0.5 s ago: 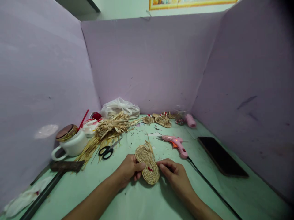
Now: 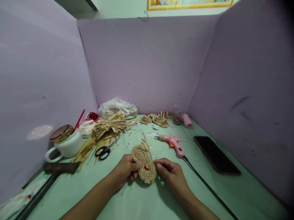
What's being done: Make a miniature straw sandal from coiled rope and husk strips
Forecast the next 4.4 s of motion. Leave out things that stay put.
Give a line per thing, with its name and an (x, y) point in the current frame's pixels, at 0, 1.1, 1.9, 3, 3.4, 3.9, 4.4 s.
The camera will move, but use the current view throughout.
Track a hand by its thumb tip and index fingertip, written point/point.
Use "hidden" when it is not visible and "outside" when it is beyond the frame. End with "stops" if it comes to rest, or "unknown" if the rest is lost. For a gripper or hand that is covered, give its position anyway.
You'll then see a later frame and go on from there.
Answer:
coiled straw sandal sole: (144, 163) (142, 163) (145, 164) (148, 163) (147, 169) stops
left hand: (145, 163)/(143, 169) (143, 160)/(140, 154) (145, 161)/(144, 154) (147, 164)/(145, 160) (147, 178)/(149, 155) (147, 179)/(148, 166) (147, 178)/(146, 169)
right hand: (156, 164)/(152, 164) (153, 167)/(148, 165) (152, 167)/(154, 170) (154, 177)/(153, 156) (154, 184)/(148, 157) (157, 184)/(156, 162) (158, 181)/(156, 164)

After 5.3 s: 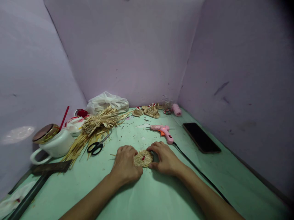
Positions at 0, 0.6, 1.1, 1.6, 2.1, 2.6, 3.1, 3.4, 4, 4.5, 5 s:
coiled straw sandal sole: (139, 159) (139, 159) (139, 159) (139, 159) (138, 156) (140, 166) (150, 145) (140, 150) (138, 156) (146, 166) (149, 162)
left hand: (137, 166)/(138, 159) (138, 166)/(139, 156) (138, 166)/(139, 158) (137, 165)/(139, 158) (138, 164)/(139, 154) (128, 145)/(129, 140) (118, 138)/(118, 137) (140, 152)/(141, 151) (137, 154)/(140, 150) (148, 168)/(149, 166) (152, 173)/(148, 172)
right hand: (150, 167)/(146, 152) (160, 154)/(154, 149) (151, 162)/(150, 155) (152, 158)/(151, 155) (154, 151)/(151, 144) (147, 175)/(142, 149) (150, 151)/(153, 135) (142, 157)/(149, 138) (144, 152)/(142, 153) (145, 151)/(145, 152) (147, 148)/(148, 147)

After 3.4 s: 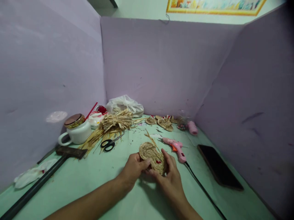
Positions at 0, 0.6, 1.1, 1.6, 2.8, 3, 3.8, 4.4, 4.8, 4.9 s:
coiled straw sandal sole: (153, 158) (149, 164) (157, 176) (160, 174) (155, 164) (154, 164) (151, 157) stops
left hand: (154, 160)/(153, 160) (150, 161)/(151, 159) (159, 179)/(159, 178) (162, 186)/(157, 183) (158, 171)/(157, 170) (158, 172)/(157, 171) (156, 164)/(156, 162) (151, 155)/(152, 161) stops
right hand: (153, 167)/(162, 149) (157, 162)/(154, 162) (158, 162)/(157, 163) (161, 158)/(161, 158) (162, 168)/(162, 166) (162, 167)/(161, 166) (160, 161)/(157, 162) stops

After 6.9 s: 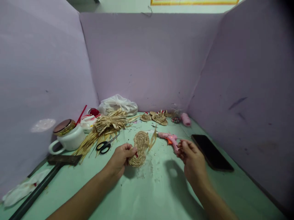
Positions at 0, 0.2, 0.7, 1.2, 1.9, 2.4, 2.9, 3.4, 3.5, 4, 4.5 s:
coiled straw sandal sole: (139, 149) (144, 152) (155, 163) (156, 163) (157, 162) (156, 162) stops
black-handled scissors: (108, 144) (108, 144) (108, 144) (109, 143) (136, 157) (150, 162) (150, 162) (145, 159) (146, 158) (123, 142) (141, 153)
left hand: (140, 149)/(134, 153) (144, 154)/(141, 154) (132, 152)/(131, 148) (103, 149)/(106, 147) (140, 160)/(140, 155) (149, 170)/(153, 171) (150, 170)/(156, 169) (142, 165)/(148, 167) (143, 165)/(150, 166) (121, 149)/(122, 147) (142, 160)/(141, 156)
right hand: (178, 141)/(176, 142) (157, 153)/(154, 154) (157, 155)/(160, 158) (158, 155)/(158, 154) (161, 150)/(160, 153) (157, 151)/(157, 154) (157, 151)/(157, 154) (154, 152)/(153, 154) (154, 152)/(152, 154) (157, 150)/(157, 153) (158, 150)/(157, 153)

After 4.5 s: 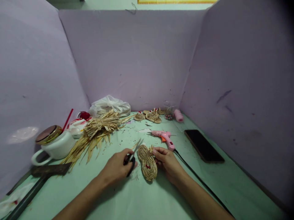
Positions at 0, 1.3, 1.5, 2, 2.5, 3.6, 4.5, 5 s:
black-handled scissors: (133, 155) (114, 150) stops
left hand: (135, 162)/(134, 157) (147, 152)/(149, 153) (147, 152)/(149, 154) (148, 152)/(149, 154) (145, 149)/(148, 150) (147, 151)/(150, 151) (149, 154)/(149, 155) (148, 153)/(148, 155)

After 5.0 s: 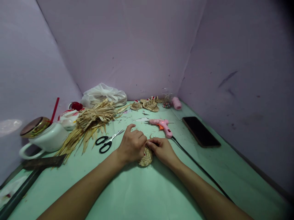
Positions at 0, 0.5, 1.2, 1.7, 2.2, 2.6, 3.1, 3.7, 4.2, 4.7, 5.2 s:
coiled straw sandal sole: (146, 153) (146, 153) (144, 154) (141, 152) (141, 150) (140, 146) (139, 143) (142, 142) (144, 142) (144, 146) (144, 147)
left hand: (145, 141)/(145, 144) (143, 142)/(145, 144) (141, 140)/(143, 141) (131, 138)/(123, 146) (140, 153)/(136, 153) (143, 146)/(140, 147) (143, 146)/(141, 144) (142, 145)/(144, 143) (146, 149)/(148, 143) (142, 148)/(142, 153) (142, 150)/(140, 154)
right hand: (147, 143)/(143, 144) (147, 143)/(144, 145) (147, 146)/(146, 148) (150, 144)/(148, 145) (145, 149)/(148, 149) (147, 147)/(148, 145) (148, 140)/(143, 143) (149, 141)/(147, 145) (146, 144)/(142, 140) (147, 145)/(143, 140) (146, 145)/(147, 145)

